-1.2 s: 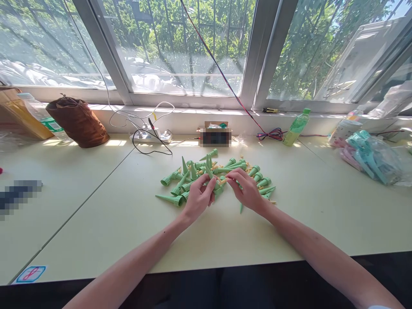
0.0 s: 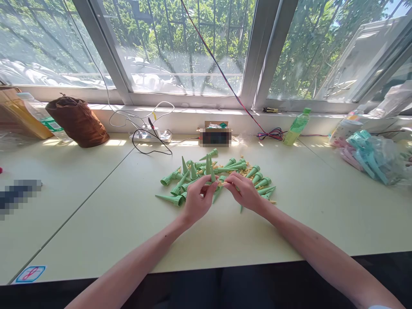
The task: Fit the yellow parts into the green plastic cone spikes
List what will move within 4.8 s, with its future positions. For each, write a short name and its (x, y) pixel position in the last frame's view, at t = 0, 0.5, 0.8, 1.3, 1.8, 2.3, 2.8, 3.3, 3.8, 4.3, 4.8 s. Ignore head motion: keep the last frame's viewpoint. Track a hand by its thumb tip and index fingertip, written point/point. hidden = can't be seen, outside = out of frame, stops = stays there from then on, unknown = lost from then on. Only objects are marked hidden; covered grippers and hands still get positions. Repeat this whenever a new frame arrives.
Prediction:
right hand: (227, 184)/(225, 188) (227, 183)/(232, 194) (224, 187)/(223, 186) (224, 187)/(223, 184) (226, 185)/(228, 189) (225, 186)/(227, 190) (224, 187)/(232, 195) (224, 187)/(226, 192) (224, 187)/(223, 187) (224, 187)/(229, 193) (225, 185)/(225, 188)

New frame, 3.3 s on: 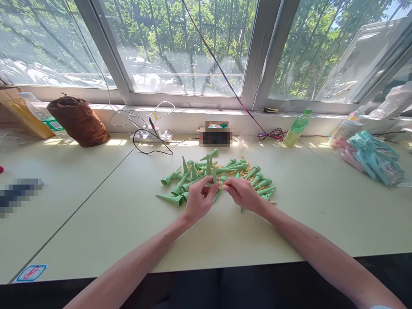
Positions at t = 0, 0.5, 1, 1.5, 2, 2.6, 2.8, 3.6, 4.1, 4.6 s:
green plastic cone spike: (214, 176) (214, 175) (215, 176) (214, 177) (215, 179) (216, 181) (216, 181) (202, 175) (182, 149) (191, 155)
left hand: (220, 184)/(220, 185) (220, 183)/(221, 182) (222, 184)/(221, 185) (223, 185)/(221, 183) (224, 186)/(221, 185) (224, 189)/(220, 187) (224, 189)/(220, 188) (206, 179)/(205, 184) (189, 151)/(187, 156) (197, 156)/(192, 162)
right hand: (225, 187)/(227, 192) (225, 187)/(223, 187) (225, 187)/(230, 194) (226, 185)/(225, 188) (226, 186)/(228, 191) (227, 186)/(228, 191) (227, 186)/(229, 191) (226, 183)/(228, 188) (216, 196)/(228, 203) (216, 196)/(226, 203)

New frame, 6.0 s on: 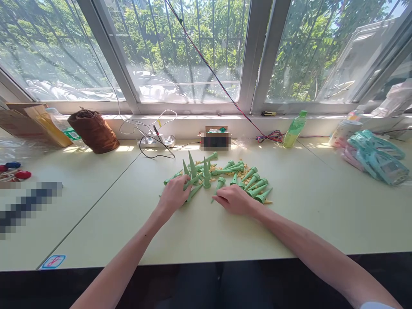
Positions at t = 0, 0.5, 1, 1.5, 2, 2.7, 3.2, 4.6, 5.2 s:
green plastic cone spike: (187, 184) (219, 184) (222, 191) (224, 195) (225, 196) (225, 195) (225, 195) (227, 197) (206, 176)
small yellow plastic part: hidden hidden hidden hidden hidden hidden hidden (239, 168) (219, 177)
left hand: (190, 185)/(191, 183) (221, 190)/(219, 187) (227, 197)/(221, 198) (229, 200)/(225, 203) (230, 201)/(225, 203) (231, 201)/(226, 204) (230, 199)/(226, 200) (229, 203)/(231, 202) (213, 179)/(210, 188)
right hand: (215, 197)/(224, 203) (239, 167)/(237, 170) (236, 171)/(234, 172) (244, 173)/(237, 174) (242, 173)/(238, 175) (240, 175)/(238, 176) (240, 176)/(238, 177) (239, 169)/(239, 171) (227, 182)/(219, 181)

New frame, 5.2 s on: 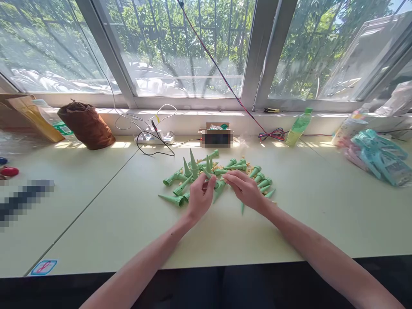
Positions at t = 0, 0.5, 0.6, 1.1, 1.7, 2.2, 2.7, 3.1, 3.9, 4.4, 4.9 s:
green plastic cone spike: (208, 174) (209, 175) (210, 175) (211, 174) (211, 175) (219, 181) (218, 181) (224, 186) (229, 191) (225, 184) (225, 182)
small yellow plastic part: (222, 176) (221, 180) (221, 181) (222, 182) (222, 182) (224, 184) (225, 183) (229, 180) hidden hidden hidden
left hand: (216, 178)/(212, 187) (217, 178)/(215, 186) (218, 178)/(215, 185) (219, 180)/(216, 187) (219, 179)/(215, 188) (222, 185)/(214, 195) (221, 184)/(219, 191) (225, 192)/(231, 186) (226, 185)/(223, 187) (223, 189)/(225, 181) (217, 175)/(224, 194)
right hand: (230, 181)/(221, 180) (227, 185)/(220, 183) (227, 185)/(220, 184) (226, 185)/(222, 186) (226, 185)/(223, 186) (227, 183)/(232, 192) (227, 183)/(235, 192) (229, 179)/(237, 188) stops

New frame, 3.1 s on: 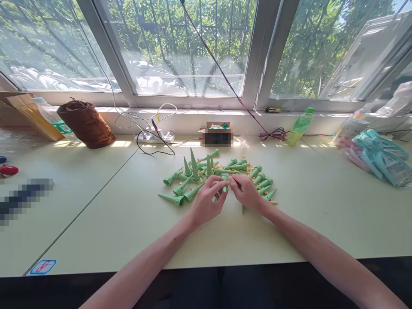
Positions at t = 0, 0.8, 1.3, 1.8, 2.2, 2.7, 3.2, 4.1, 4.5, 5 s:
left hand: (226, 191)/(232, 185) (227, 184)/(224, 187) (224, 189)/(226, 181) (218, 175)/(225, 193) (226, 182)/(226, 191) (228, 191)/(228, 187) (223, 179)/(227, 196) (226, 190)/(228, 186) (222, 178)/(222, 192) (227, 183)/(224, 191)

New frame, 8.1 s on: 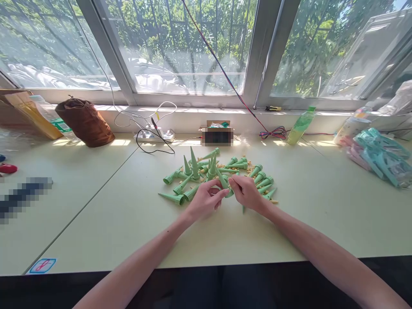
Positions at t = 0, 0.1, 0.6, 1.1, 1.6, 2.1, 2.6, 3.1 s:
green plastic cone spike: (223, 180) (223, 182) (224, 183) (226, 184) (229, 191) (227, 186) stops
left hand: (230, 190)/(224, 195) (230, 191)/(225, 193) (227, 188)/(225, 184) (225, 178)/(229, 196) (228, 186)/(220, 194) (225, 190)/(228, 184) (223, 177)/(228, 194) (226, 184)/(227, 192)

